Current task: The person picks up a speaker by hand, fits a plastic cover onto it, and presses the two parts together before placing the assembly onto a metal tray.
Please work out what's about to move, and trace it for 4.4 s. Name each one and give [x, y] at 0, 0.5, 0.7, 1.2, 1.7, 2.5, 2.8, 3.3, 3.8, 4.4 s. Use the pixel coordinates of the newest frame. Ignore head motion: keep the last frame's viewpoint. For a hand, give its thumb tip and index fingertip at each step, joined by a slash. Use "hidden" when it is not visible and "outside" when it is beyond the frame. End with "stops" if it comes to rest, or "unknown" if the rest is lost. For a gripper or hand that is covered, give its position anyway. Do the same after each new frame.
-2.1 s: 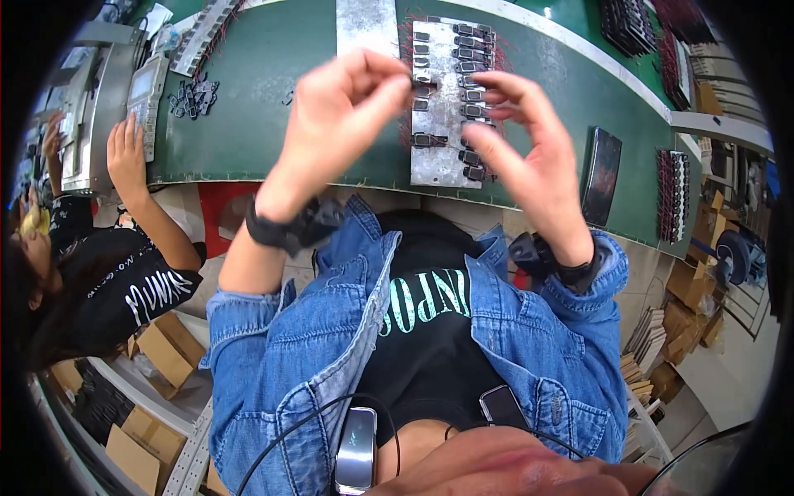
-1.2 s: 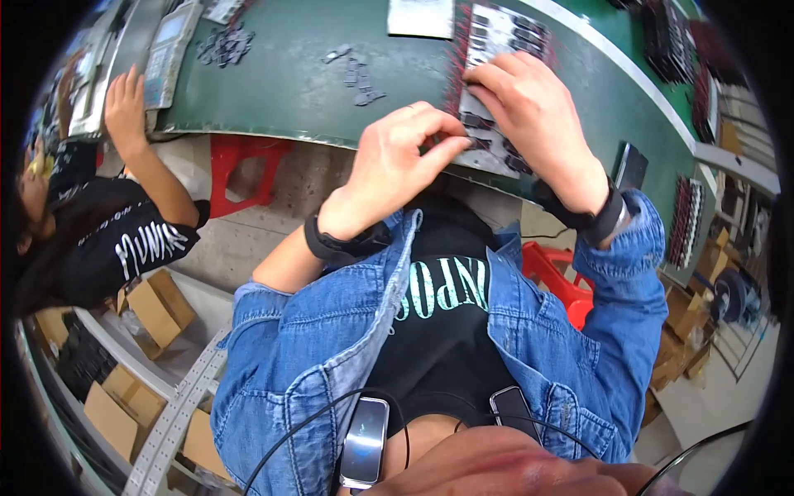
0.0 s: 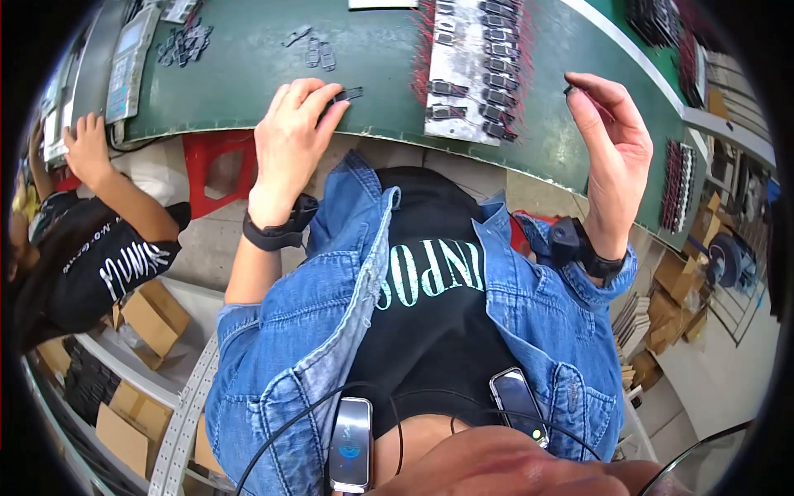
small black wired speaker: [569, 91] [503, 73] [493, 76] [468, 81] [471, 96] [471, 97] [450, 109] [453, 79] stops
black plastic cover: [347, 94] [459, 52] [467, 73] [460, 80] [464, 94] [464, 97] [446, 108] [449, 79] stops
small black wired speaker: [444, 38] [444, 38] [444, 38] [444, 38] [444, 38] [444, 38] [444, 38] [444, 38] [458, 38] [502, 61]
left hand: [344, 105]/[336, 90] [437, 71]/[439, 40] [460, 91]/[467, 53] [449, 94]/[457, 62] [454, 105]/[459, 80] [453, 109]/[455, 82] [428, 103]/[429, 93] [435, 81]/[432, 67] [321, 65]/[315, 66] [377, 66]/[364, 61]
right hand: [576, 106]/[573, 83] [523, 84]/[515, 63] [508, 82]/[503, 65] [482, 89]/[482, 78] [478, 99]/[480, 91] [473, 103]/[470, 85] [470, 116]/[467, 87] [492, 55]/[487, 39] [463, 45]/[458, 31] [530, 58]/[508, 46]

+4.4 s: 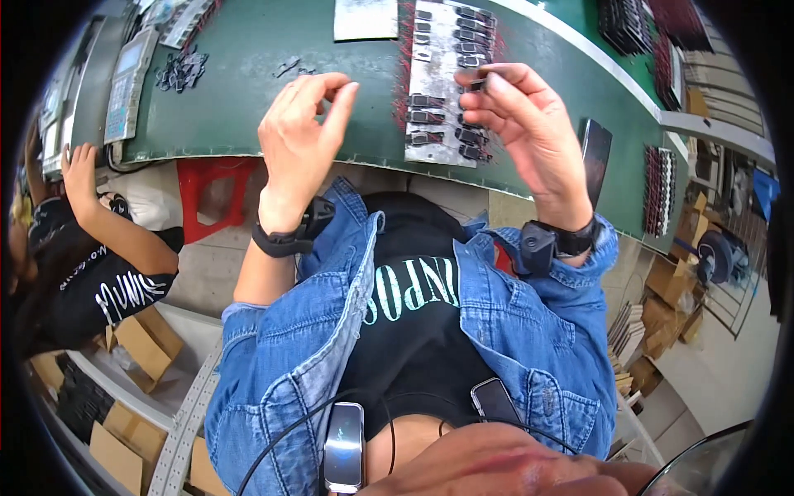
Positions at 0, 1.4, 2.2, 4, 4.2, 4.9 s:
small black wired speaker: [475, 84] [466, 151] [474, 129] [433, 110] [435, 108] [437, 88]
black plastic cover: hidden [333, 87] [346, 98] [429, 110] [430, 108] [431, 87]
left hand: [360, 94]/[348, 91] [351, 107]/[346, 99] [334, 113]/[325, 110] [420, 110]/[430, 108] [420, 107]/[430, 105] [421, 95]/[426, 89]
right hand: [498, 80]/[478, 69] [477, 144]/[458, 130] [489, 124]/[467, 107] [454, 111]/[450, 100] [454, 111]/[448, 101] [447, 96]/[442, 77]

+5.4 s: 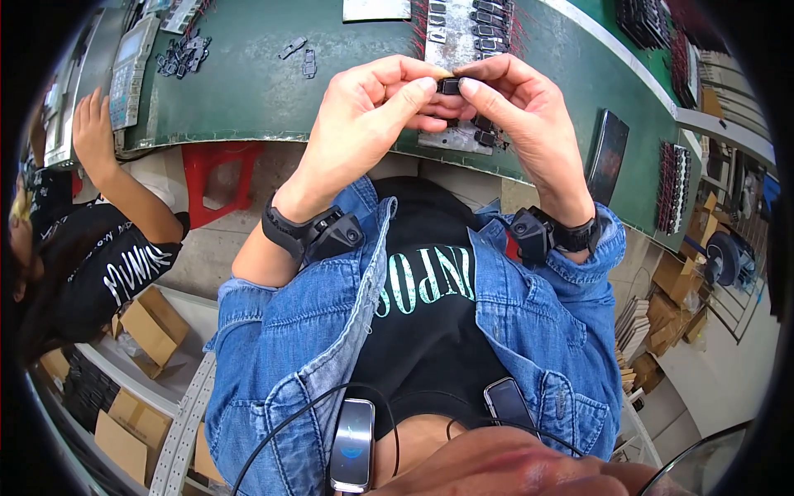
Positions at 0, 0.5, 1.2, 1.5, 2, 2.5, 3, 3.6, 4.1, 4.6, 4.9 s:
small black wired speaker: [450, 86] [442, 78] [456, 77] [455, 72] [459, 79] [452, 98] [415, 56] [456, 91] [451, 86] stops
black plastic cover: [445, 86] [437, 79] [451, 77] [449, 72] [454, 79] [448, 97] [411, 56] [452, 89] [447, 85] stops
small black wired speaker: [437, 36] [437, 36] [437, 36] [437, 36] [437, 36] [437, 36] [444, 36] [513, 85] [565, 136] [557, 139] [518, 131]
black plastic cover: [309, 63] [309, 63] [309, 63] [309, 63] [309, 63] [309, 63] [309, 63] [309, 63] [324, 72] [336, 80] [417, 89]
left hand: [432, 80]/[447, 76] [425, 70]/[442, 73] [435, 72]/[442, 76] [432, 69]/[436, 76] [437, 68]/[451, 76] [435, 104]/[442, 99] [398, 52]/[405, 49] [435, 78]/[434, 70] [355, 76]/[350, 71] [341, 87]/[327, 84] [396, 98]/[392, 83]
right hand: [470, 86]/[458, 72] [465, 84]/[458, 69] [478, 73]/[457, 49] [486, 59]/[459, 49] [473, 79]/[460, 71] [458, 103]/[451, 86] [463, 38]/[465, 29] [530, 45]/[522, 34] [573, 139]/[569, 117] [566, 147]/[563, 129] [526, 139]/[522, 119]

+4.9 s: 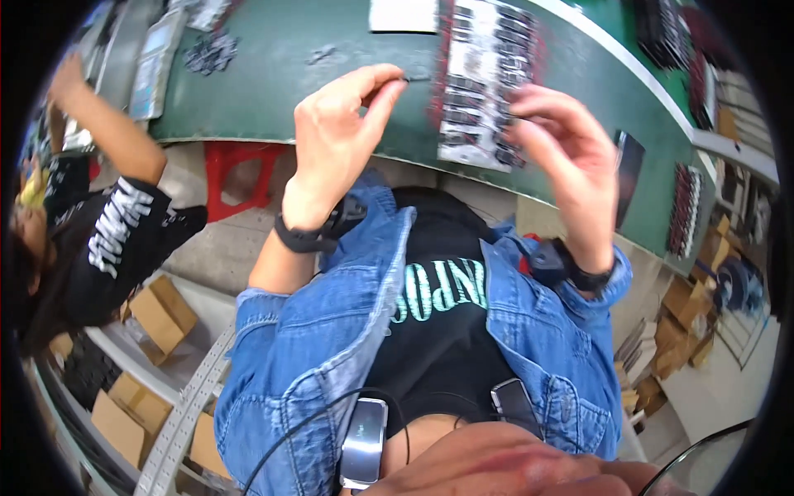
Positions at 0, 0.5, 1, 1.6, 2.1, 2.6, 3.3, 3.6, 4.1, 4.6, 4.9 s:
small black wired speaker: [512, 114] [491, 88] [484, 93] [460, 96] [457, 110] [454, 104] [443, 65] stops
black plastic cover: [413, 78] [441, 81] [467, 94] [454, 95] [452, 109] [451, 104] [439, 65] stops
small black wired speaker: [462, 36] [462, 36] [462, 36] [462, 36] [462, 36] [462, 36] [454, 31] [451, 29] [465, 21] [542, 105] [548, 121]
black plastic cover: [321, 55] [321, 55] [321, 55] [321, 55] [321, 55] [321, 55] [321, 55] [317, 50] [322, 39] [401, 57] [392, 77]
left hand: [394, 89]/[390, 75] [435, 112]/[451, 71] [454, 116]/[470, 75] [447, 110]/[458, 82] [446, 119]/[455, 98] [436, 100]/[444, 89] [388, 52]/[381, 44] [317, 52]/[314, 43] [318, 44]/[321, 32] [389, 66]/[398, 54] [380, 76]/[389, 63]
right hand: [523, 124]/[518, 104] [496, 113]/[493, 95] [495, 108]/[492, 89] [478, 104]/[474, 91] [470, 113]/[466, 92] [475, 114]/[466, 91] [463, 37]/[460, 26] [460, 35]/[457, 22] [483, 39]/[475, 14] [548, 113]/[545, 95] [554, 126]/[553, 110]

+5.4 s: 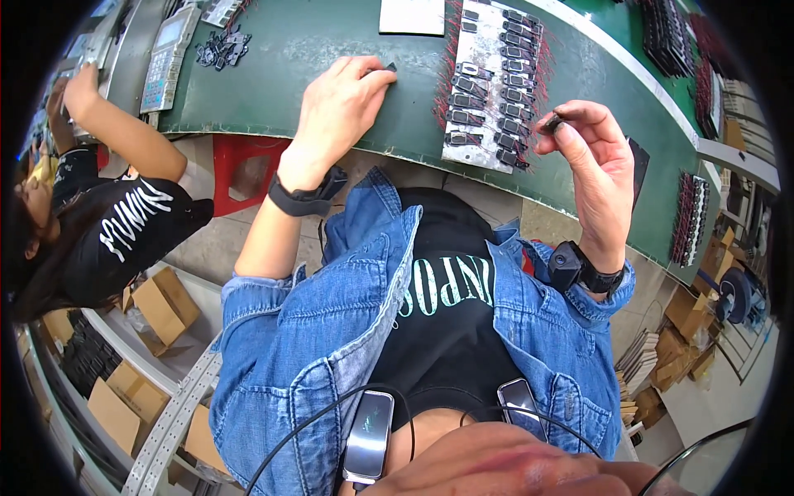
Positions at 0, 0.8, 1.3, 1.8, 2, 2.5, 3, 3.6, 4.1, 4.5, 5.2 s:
small black wired speaker: [552, 124] [482, 77] [487, 90] [491, 92] [491, 90] [492, 91] [497, 96] [443, 56] [444, 31] [481, 56] [476, 54]
black plastic cover: [390, 68] [475, 76] [482, 89] [486, 91] [486, 88] [487, 89] [493, 93] [438, 55] [440, 31] [478, 55] [473, 53]
left hand: [391, 89]/[391, 75] [457, 83]/[465, 64] [467, 93]/[479, 75] [474, 90]/[484, 76] [473, 86]/[485, 73] [474, 90]/[485, 77] [469, 91]/[476, 80] [408, 51]/[414, 41] [417, 27]/[419, 20] [463, 50]/[462, 45] [357, 36]/[355, 30]
right hand: [562, 129]/[558, 113] [492, 86]/[491, 70] [502, 95]/[499, 82] [507, 97]/[499, 81] [506, 99]/[496, 83] [503, 98]/[498, 79] [500, 97]/[505, 76] [629, 162]/[668, 167] [622, 161]/[671, 172] [621, 165]/[669, 176] [629, 166]/[669, 173]

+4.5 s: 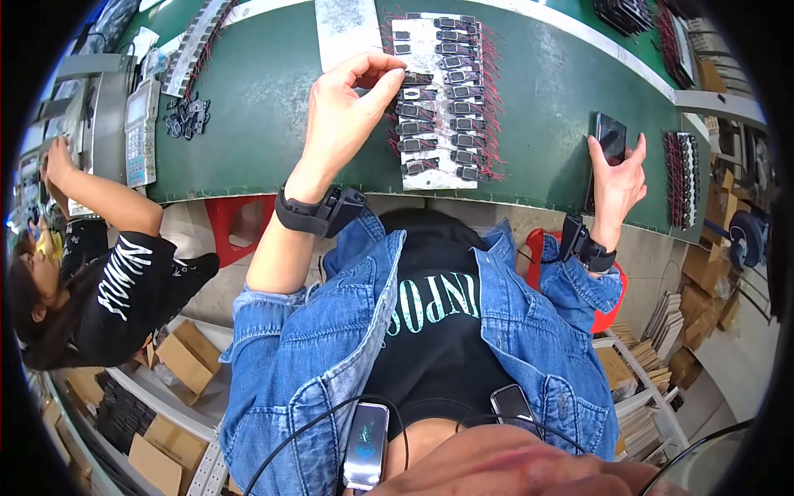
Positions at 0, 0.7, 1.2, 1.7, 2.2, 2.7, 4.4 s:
pile of black plastic covers: [187, 117] [187, 117] [187, 117] [203, 107] [266, 104] [277, 91] [270, 123]
small black wired speaker: [402, 50] [402, 50] [402, 50] [402, 50] [402, 42] [404, 32] [430, 116]
left hand: [399, 76]/[399, 69] [300, 87]/[298, 80] [208, 122]/[196, 115] [193, 104]/[179, 95] [270, 108]/[248, 83] [296, 95]/[290, 88] [414, 120]/[423, 98]
right hand: [591, 140]/[644, 139] [600, 139]/[643, 135] [538, 75]/[519, 52] [421, 33]/[413, 22] [412, 29]/[403, 17] [412, 27]/[405, 16] [454, 124]/[454, 108]

